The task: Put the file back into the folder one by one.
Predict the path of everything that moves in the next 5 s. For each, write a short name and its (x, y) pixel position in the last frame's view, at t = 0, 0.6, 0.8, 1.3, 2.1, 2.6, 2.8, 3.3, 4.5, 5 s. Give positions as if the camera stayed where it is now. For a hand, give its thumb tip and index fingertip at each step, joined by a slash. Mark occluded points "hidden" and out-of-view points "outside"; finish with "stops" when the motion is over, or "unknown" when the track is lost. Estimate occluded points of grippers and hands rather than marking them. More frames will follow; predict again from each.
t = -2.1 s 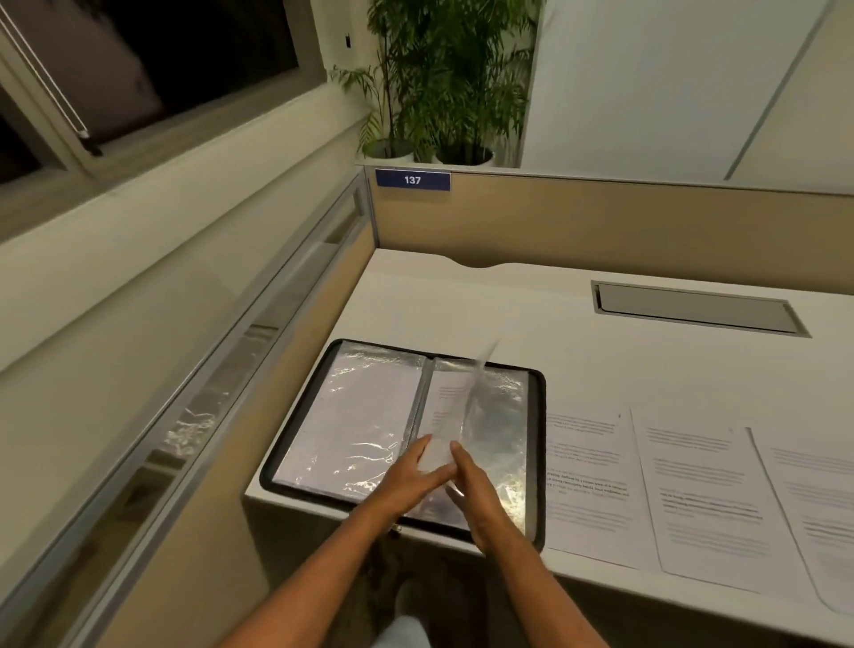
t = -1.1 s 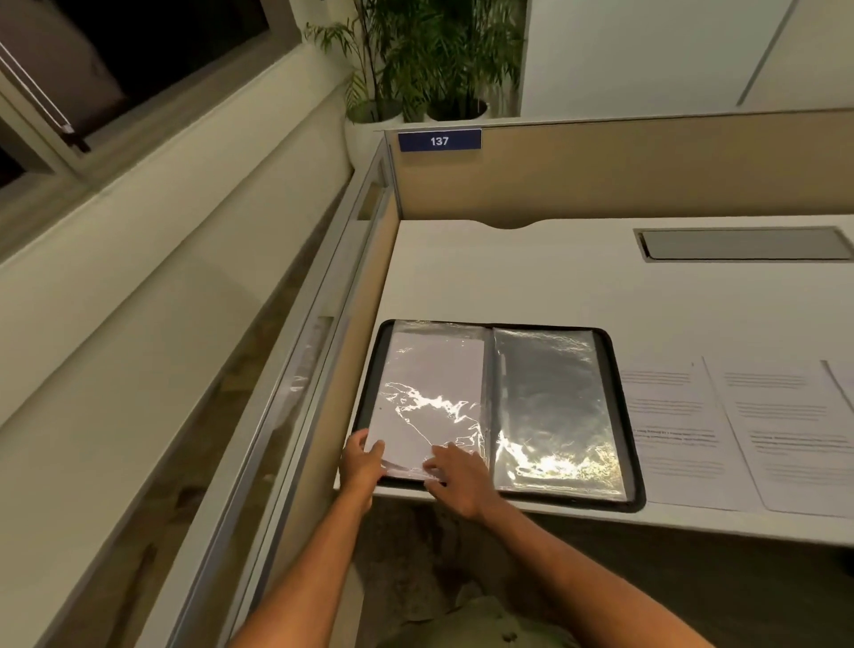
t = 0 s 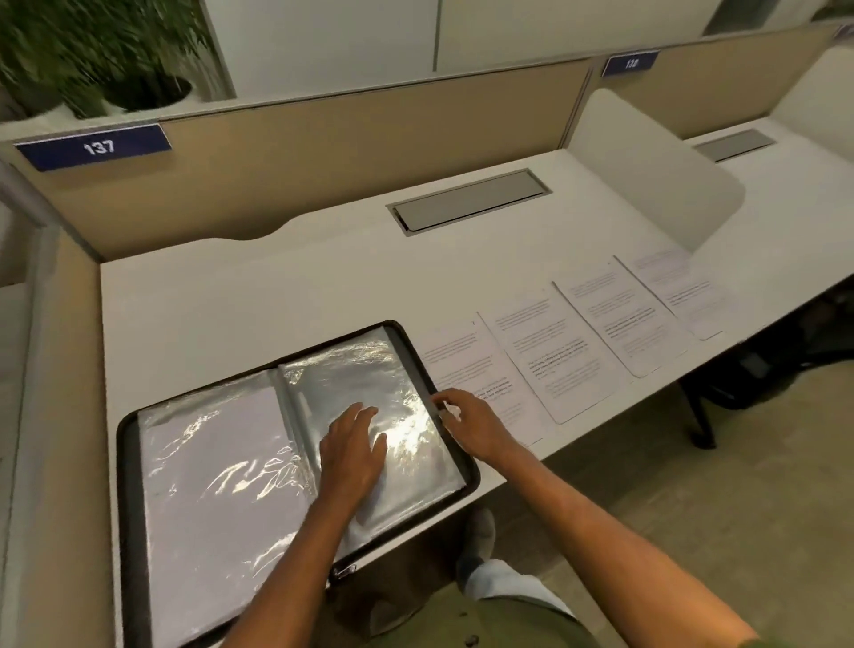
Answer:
printed paper sheet marked 7: (478, 378) (478, 378) (478, 378) (485, 387) (484, 382) (497, 330) (480, 313) (425, 332) (415, 312) (388, 291)
left hand: (382, 433)/(375, 410) (466, 371)/(451, 345) (467, 371)/(451, 343) (466, 372)/(450, 344) (466, 372)/(452, 346) (376, 362)/(364, 345) (354, 373)/(331, 350) (344, 378)/(337, 373) (328, 355)/(327, 357) (327, 354)/(328, 364)
right hand: (440, 409)/(431, 398) (484, 346)/(484, 321) (478, 346)/(478, 309) (474, 344)/(470, 315) (495, 366)/(497, 367) (516, 314)/(519, 318) (505, 310)/(504, 308) (447, 337)/(448, 333) (428, 325)/(426, 324) (391, 308)/(395, 302)

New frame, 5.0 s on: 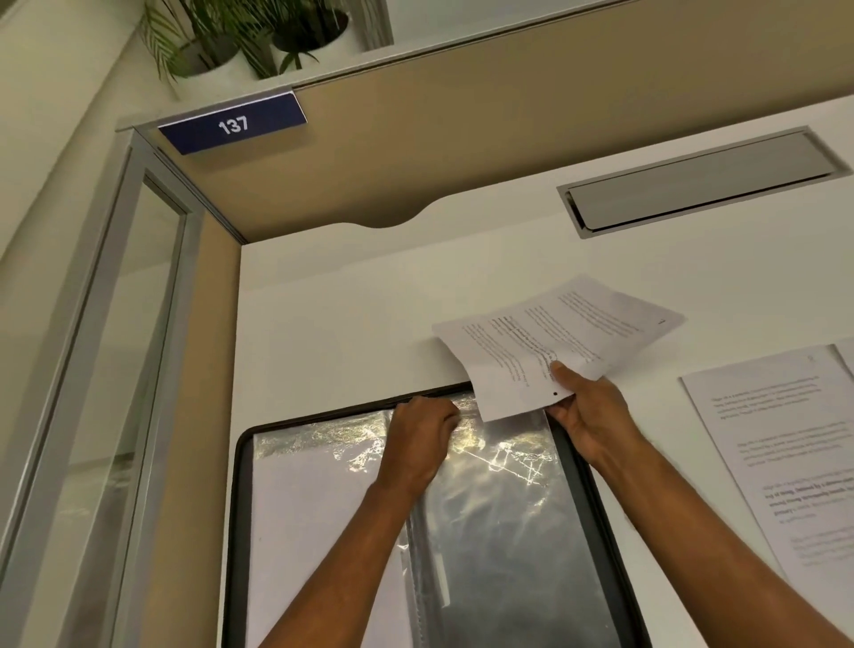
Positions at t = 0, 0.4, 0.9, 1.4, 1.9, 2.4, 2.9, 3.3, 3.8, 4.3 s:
printed paper sheet marked 7: (550, 342) (542, 294) (497, 297) (477, 327) (468, 344) (459, 380) (473, 431) (476, 443) (480, 479) (496, 527)
left hand: (453, 414)/(453, 427) (452, 417)/(457, 422) (451, 404)/(455, 417) (444, 389)/(453, 400) (400, 380)/(397, 408) (401, 375)/(403, 381) (407, 370)/(402, 380) (411, 382)/(412, 383) (411, 388)/(412, 382) (428, 406)/(422, 404)
right hand: (550, 369)/(555, 355) (533, 329)/(539, 326) (506, 340)/(507, 321) (501, 354)/(494, 337) (500, 366)/(487, 351) (479, 333)/(471, 331) (490, 383)/(496, 374) (459, 346)/(457, 349) (459, 384)/(461, 384) (480, 430)/(478, 416)

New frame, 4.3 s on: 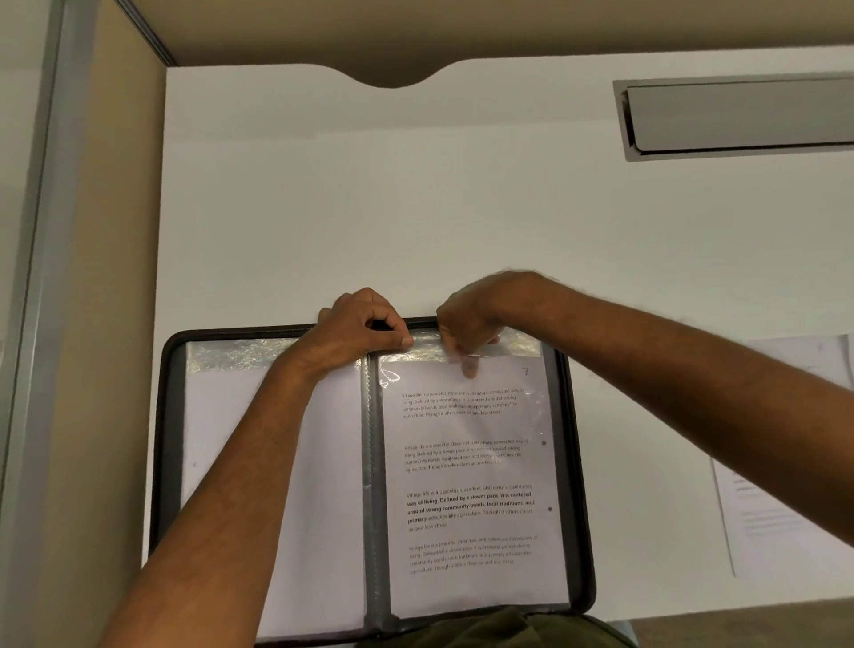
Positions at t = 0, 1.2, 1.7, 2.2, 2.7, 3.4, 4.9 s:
printed paper sheet marked 7: (471, 481) (479, 508) (479, 508) (479, 508) (449, 519) (274, 520) (257, 473)
clear plastic sleeve: (471, 474) (479, 523) (487, 513) (484, 527) (454, 509) (272, 515) (259, 460)
left hand: (414, 342)/(407, 337) (439, 499)/(417, 442) (454, 623)/(428, 556) outside/(437, 581) (430, 636)/(426, 582) (146, 631)/(240, 579) (515, 542)/(514, 505)
right hand: (469, 375)/(467, 357) (510, 407)/(529, 358) (532, 517)/(550, 464) (500, 626)/(561, 562) outside/(495, 607) outside/(264, 601) (641, 562)/(666, 520)

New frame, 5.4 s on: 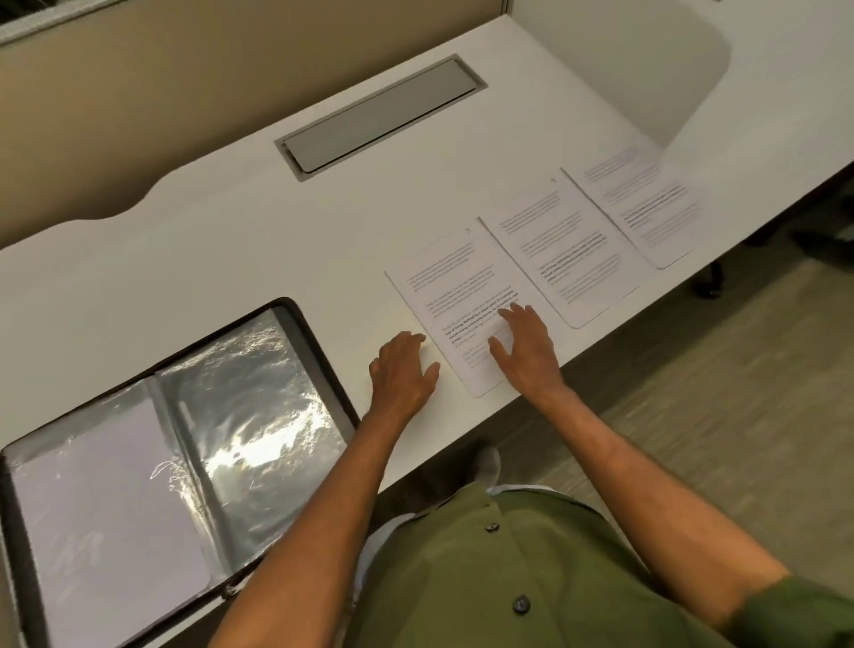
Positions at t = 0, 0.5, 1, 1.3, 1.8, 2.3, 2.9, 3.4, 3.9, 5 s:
printed paper sheet marked 8: (467, 305) (465, 301) (450, 307) (418, 310) (311, 342) (317, 314) (325, 286) (290, 254) (262, 230) (225, 269)
clear plastic sleeve: (254, 430) (254, 430) (254, 430) (254, 430) (254, 430) (254, 430) (252, 429) (241, 417) (240, 410) (237, 408)
left hand: (439, 362)/(422, 335) (455, 322)/(426, 302) (429, 323)/(427, 308) (385, 331)/(383, 315) (258, 377)/(259, 358) (202, 377)/(201, 363) (209, 378)/(209, 375) (203, 375)/(203, 369) (197, 347)/(199, 347) (198, 345)/(195, 349)
right hand: (492, 339)/(505, 309) (500, 332)/(517, 300) (496, 315)/(506, 293) (468, 290)/(479, 275) (331, 335)/(332, 327) (323, 323)/(330, 312) (320, 303)/(334, 296) (295, 275)/(299, 271) (266, 262)/(281, 257) (235, 276)/(248, 262)

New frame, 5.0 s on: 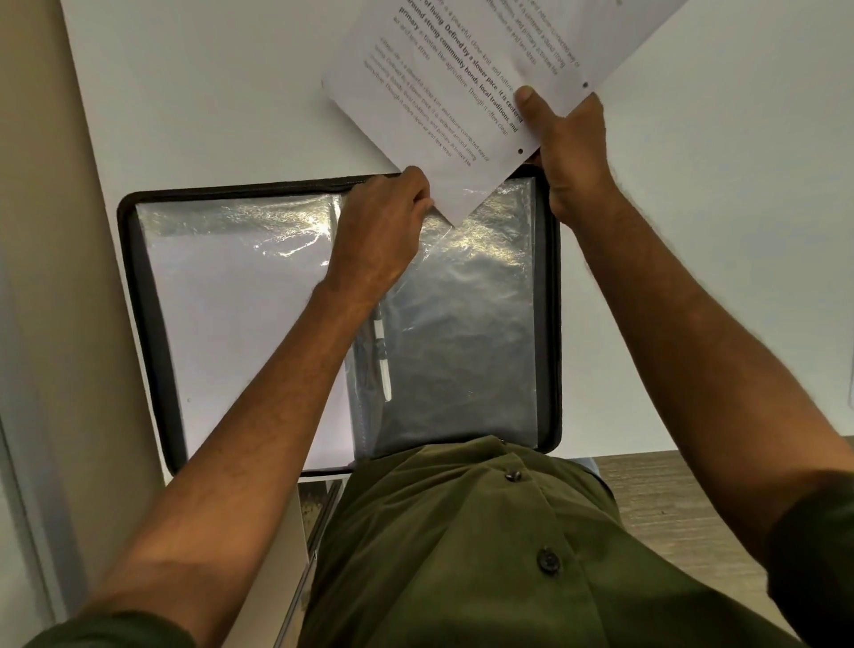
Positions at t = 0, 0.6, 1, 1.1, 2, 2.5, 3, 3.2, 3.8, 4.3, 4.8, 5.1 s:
printed paper sheet marked 8: (487, 67) (476, 97) (474, 92) (477, 83) (469, 73) (429, 120) (435, 163) (438, 198) (445, 244) (449, 317) (451, 340) (447, 344)
left hand: (429, 198)/(419, 198) (425, 190)/(423, 193) (416, 185)/(400, 191) (402, 180)/(381, 198) (355, 154)/(357, 150) (349, 136)/(350, 155) (362, 153)/(365, 152) (358, 140)/(356, 161) (368, 171)/(371, 169) (380, 181)/(376, 184) (384, 195)/(375, 194) (387, 197)/(376, 199)
right hand: (519, 104)/(539, 82) (515, 118)/(520, 91) (513, 113)/(515, 86) (512, 109)/(513, 81) (508, 106)/(507, 77) (475, 153)/(460, 123) (478, 92)/(467, 90) (480, 141)/(469, 133) (448, 124)/(447, 131) (448, 211)/(440, 211) (445, 234)/(459, 234) (434, 196)/(467, 220)

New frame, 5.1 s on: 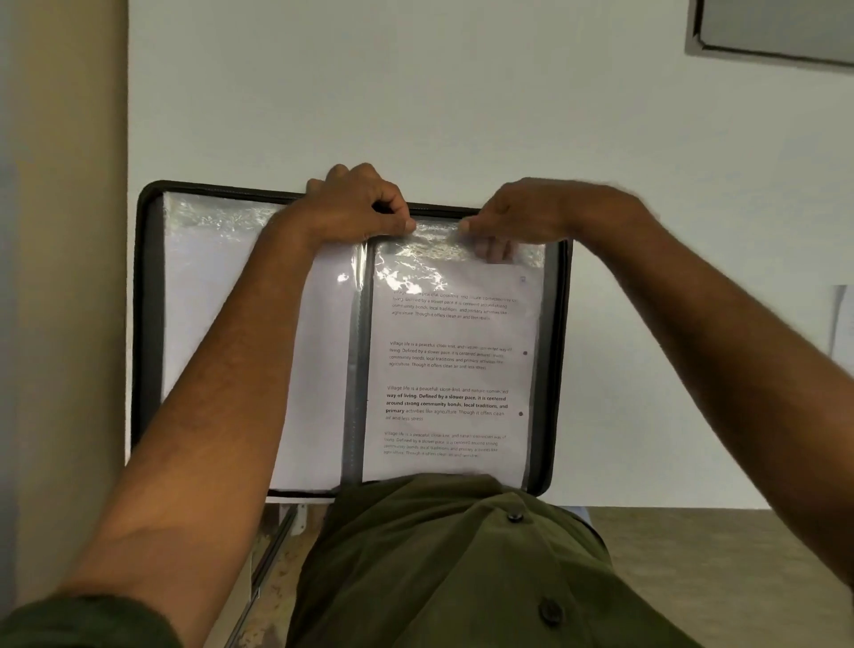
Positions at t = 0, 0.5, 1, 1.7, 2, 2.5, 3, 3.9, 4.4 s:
printed paper sheet marked 8: (450, 374) (456, 387) (456, 387) (434, 409) (309, 386) (246, 382) (252, 382) (252, 382) hidden
clear plastic sleeve: (451, 354) (453, 373) (465, 391) (440, 416) (304, 389) (243, 377) (252, 372) (252, 372) hidden
left hand: (416, 224)/(403, 225) (418, 322)/(394, 265) (437, 455)/(419, 406) (428, 465)/(425, 436) (240, 467)/(234, 440) (167, 467)/(174, 470) (206, 464)/(198, 428) (685, 456)/(692, 412) outside
right hand: (462, 230)/(487, 258) (516, 286)/(548, 233) (538, 445)/(536, 412) (482, 485)/(444, 469) (339, 474)/(357, 427) (286, 470)/(295, 414) (292, 468)/(294, 416) (717, 458)/(755, 424) outside

